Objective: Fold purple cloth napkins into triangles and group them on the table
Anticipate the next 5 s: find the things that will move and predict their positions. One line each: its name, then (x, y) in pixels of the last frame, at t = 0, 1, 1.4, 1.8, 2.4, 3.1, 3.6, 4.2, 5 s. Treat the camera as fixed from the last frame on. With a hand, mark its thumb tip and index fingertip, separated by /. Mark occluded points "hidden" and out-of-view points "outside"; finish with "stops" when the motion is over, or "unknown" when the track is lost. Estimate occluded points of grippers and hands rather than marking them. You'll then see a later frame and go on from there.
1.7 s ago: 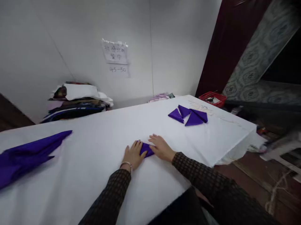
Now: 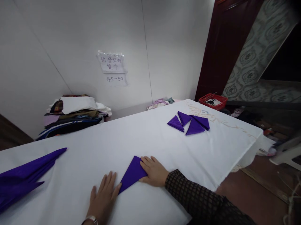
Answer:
purple triangular cloth napkin: (135, 171) (134, 173) (138, 172) (136, 174) (141, 172) (137, 174) (139, 171) (132, 168) (129, 167)
left hand: (112, 190)/(119, 178) (126, 193)/(121, 178) (142, 188)/(134, 171) (124, 206)/(116, 190) (147, 177)/(141, 163) (137, 185)/(130, 168) (138, 171)/(136, 163) (131, 165)/(129, 166) (141, 183)/(136, 167)
right hand: (139, 182)/(139, 162) (140, 183)/(140, 164) (142, 182)/(141, 164) (142, 182)/(141, 164) (145, 180)/(141, 165) (143, 183)/(141, 165) (142, 182)/(141, 164) (140, 184)/(137, 165) (139, 183)/(135, 167)

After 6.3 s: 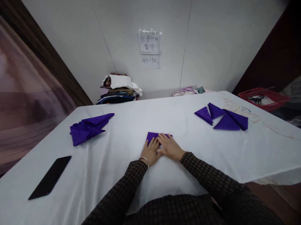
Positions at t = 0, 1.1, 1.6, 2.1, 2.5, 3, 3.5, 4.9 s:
left hand: (162, 152)/(161, 140) (154, 161)/(151, 147) (147, 168)/(144, 155) (144, 159)/(144, 155) (143, 158)/(144, 157) (142, 159)/(143, 157) (141, 158)/(144, 156) (149, 145)/(147, 146)

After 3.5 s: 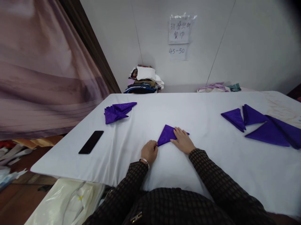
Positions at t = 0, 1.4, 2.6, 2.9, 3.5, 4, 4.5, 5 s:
left hand: (155, 146)/(157, 145) (164, 137)/(162, 137) (171, 143)/(171, 132) (172, 145)/(174, 137) (169, 145)/(174, 137) (172, 145)/(174, 137) stops
right hand: (171, 140)/(173, 130) (171, 140)/(169, 133) (179, 139)/(180, 130) (179, 139)/(180, 130) (161, 149)/(162, 134) (174, 143)/(173, 132) (177, 144)/(176, 134) (167, 146)/(166, 135)

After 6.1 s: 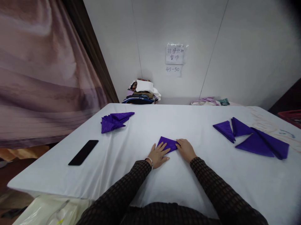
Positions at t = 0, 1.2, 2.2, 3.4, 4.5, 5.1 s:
purple triangular cloth napkin: (168, 144) (172, 157) (175, 158) (176, 155) (177, 157) (178, 158)
left hand: (169, 159)/(171, 149) (166, 150)/(166, 144) (169, 154)/(175, 149) (171, 149)/(173, 147) (177, 155)/(177, 147) (176, 154)/(174, 144)
right hand: (177, 143)/(175, 141) (181, 143)/(179, 140) (171, 152)/(172, 142) (176, 185)/(172, 169) (169, 176)/(171, 159) (199, 173)/(197, 161)

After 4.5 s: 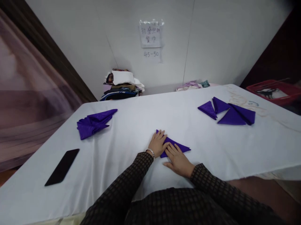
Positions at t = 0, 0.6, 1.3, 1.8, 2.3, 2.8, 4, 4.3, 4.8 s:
right hand: (164, 165)/(163, 149) (190, 155)/(187, 144) (185, 149)/(186, 149) (186, 147)/(187, 150) (186, 148)/(188, 151) (188, 144)/(190, 146) (182, 157)/(182, 145) (184, 156)/(182, 144) (181, 154)/(179, 140)

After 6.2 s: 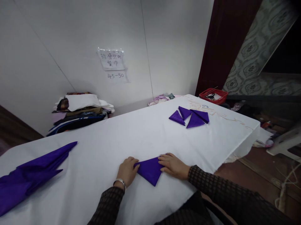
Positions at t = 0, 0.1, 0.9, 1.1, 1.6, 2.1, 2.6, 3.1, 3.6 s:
purple triangular cloth napkin: (151, 169) (151, 169) (150, 165) (146, 159) (143, 159) (148, 158) (148, 159) stops
left hand: (137, 165)/(139, 162) (137, 166)/(138, 162) (133, 166)/(134, 163) (130, 164)/(130, 158) (131, 165)/(130, 158) (131, 165)/(131, 159) (131, 166)/(131, 159) (131, 165)/(131, 159) (128, 167)/(128, 160)
right hand: (161, 170)/(157, 164) (161, 164)/(158, 160) (159, 155)/(158, 152) (153, 146)/(151, 142) (139, 172)/(137, 157) (158, 143)/(151, 142) (156, 144)/(153, 144) (155, 144)/(155, 145) (151, 147)/(148, 143)

